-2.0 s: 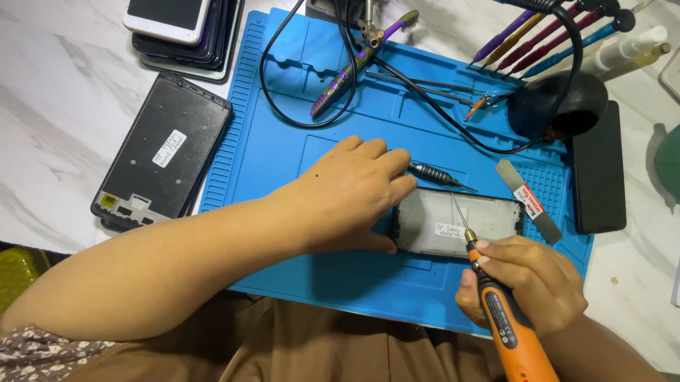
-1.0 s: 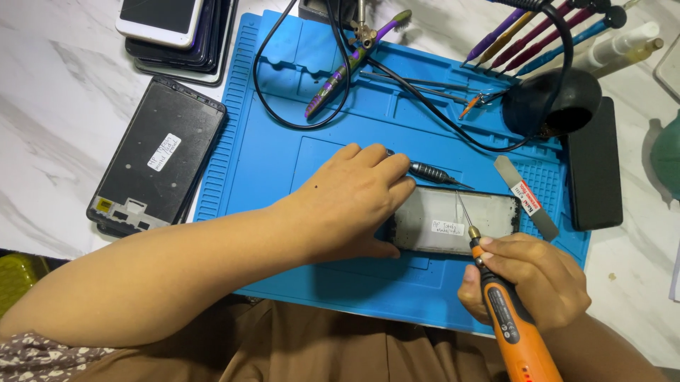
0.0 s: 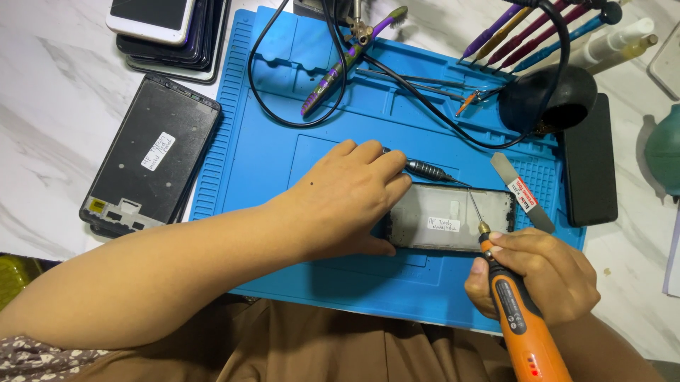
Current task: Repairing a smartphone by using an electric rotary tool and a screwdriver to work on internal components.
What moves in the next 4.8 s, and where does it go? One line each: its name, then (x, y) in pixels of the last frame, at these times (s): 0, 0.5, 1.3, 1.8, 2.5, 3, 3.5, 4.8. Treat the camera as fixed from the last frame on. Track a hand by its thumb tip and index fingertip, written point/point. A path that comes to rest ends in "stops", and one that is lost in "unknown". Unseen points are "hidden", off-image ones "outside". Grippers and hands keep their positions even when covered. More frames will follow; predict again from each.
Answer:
orange and black electric rotary tool: (520, 319) (515, 321) (523, 319) (526, 318) (530, 318) (545, 313) (533, 309) (510, 309)
left hand: (387, 255)/(389, 195) (388, 255)/(389, 194) (386, 255)/(389, 194) (386, 255)/(388, 196) (386, 255)/(388, 196) (388, 256)/(389, 196) (390, 256)/(432, 153) (388, 254)/(451, 147)
right hand: (481, 253)/(495, 254) (475, 256)/(488, 255) (483, 252)/(497, 253) (484, 249)/(499, 250) (481, 247)/(496, 252) (481, 249)/(499, 246) (469, 251)/(485, 245) (441, 250)/(454, 238)

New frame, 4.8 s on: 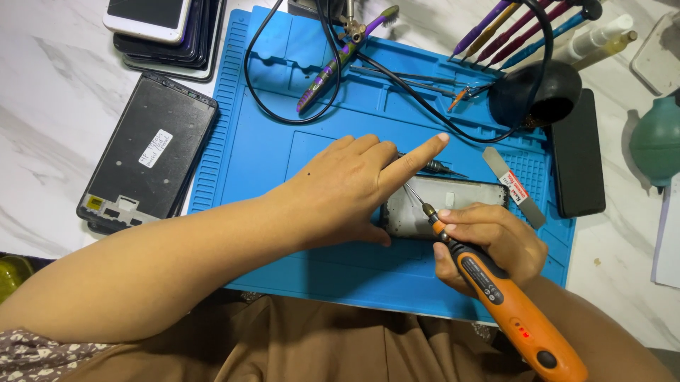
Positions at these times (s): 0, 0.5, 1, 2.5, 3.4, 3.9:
orange and black electric rotary tool: (500, 294) (494, 296) (511, 282) (526, 281) (523, 282) (520, 278)
right hand: (434, 240)/(446, 228) (430, 242)/(441, 230) (438, 236)/(450, 224) (448, 236)/(456, 229) stops

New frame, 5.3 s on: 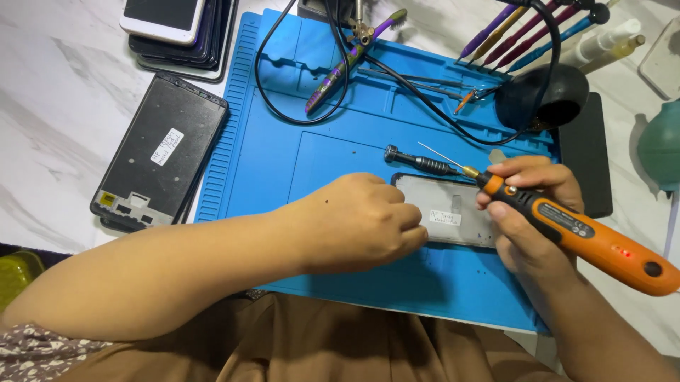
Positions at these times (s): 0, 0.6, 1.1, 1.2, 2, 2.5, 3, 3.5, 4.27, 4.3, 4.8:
orange and black electric rotary tool: (568, 228) (551, 202) (548, 197) (547, 198) (545, 198) stops
left hand: (414, 229)/(392, 237) (384, 192)/(379, 168) (389, 205)/(378, 167) stops
right hand: (494, 207)/(516, 186) (476, 204)/(488, 194) (475, 206)/(485, 195) (472, 207)/(482, 196) (471, 208)/(479, 197) (469, 211)/(476, 200) stops

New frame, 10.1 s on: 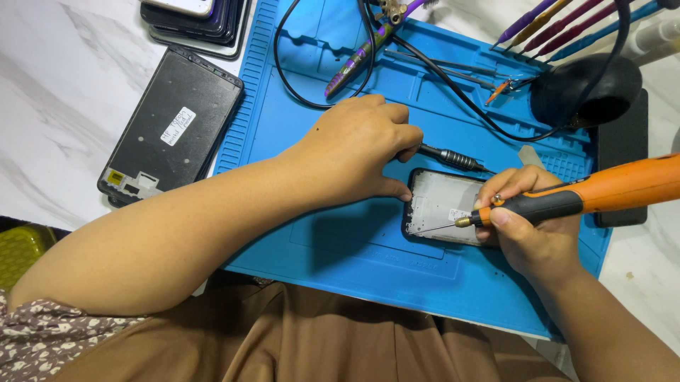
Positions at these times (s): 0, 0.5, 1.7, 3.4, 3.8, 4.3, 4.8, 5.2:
left hand: (405, 202)/(394, 160) (405, 202)/(394, 160) (440, 231)/(408, 189) (407, 368)/(424, 362) (409, 342)/(422, 338) (373, 189)/(378, 193) (406, 342)/(412, 334) (399, 355)/(404, 346)
right hand: (494, 213)/(499, 201) (488, 214)/(496, 200) (496, 213)/(502, 202) (492, 211)/(500, 196) (497, 210)/(505, 194) (502, 206)/(510, 190) (497, 211)/(505, 194) (497, 208)/(505, 193)

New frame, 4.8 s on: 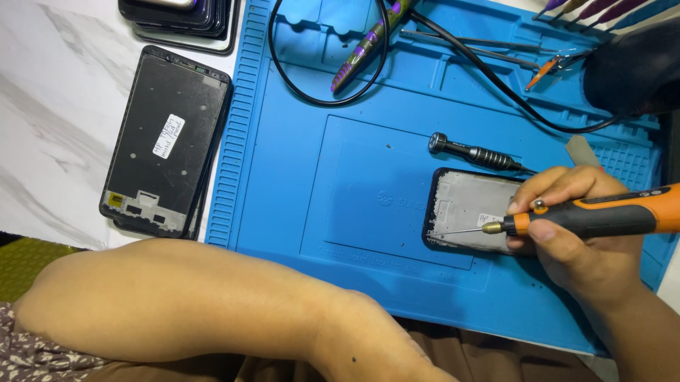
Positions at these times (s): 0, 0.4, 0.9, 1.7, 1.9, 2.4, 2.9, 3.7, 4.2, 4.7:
left hand: (421, 373)/(429, 359) outside/(419, 373) outside/(409, 367) outside/(406, 369) outside/(404, 371) outside/(406, 374) outside/(408, 378) outside/(410, 372) outside/(407, 373) outside/(417, 378)

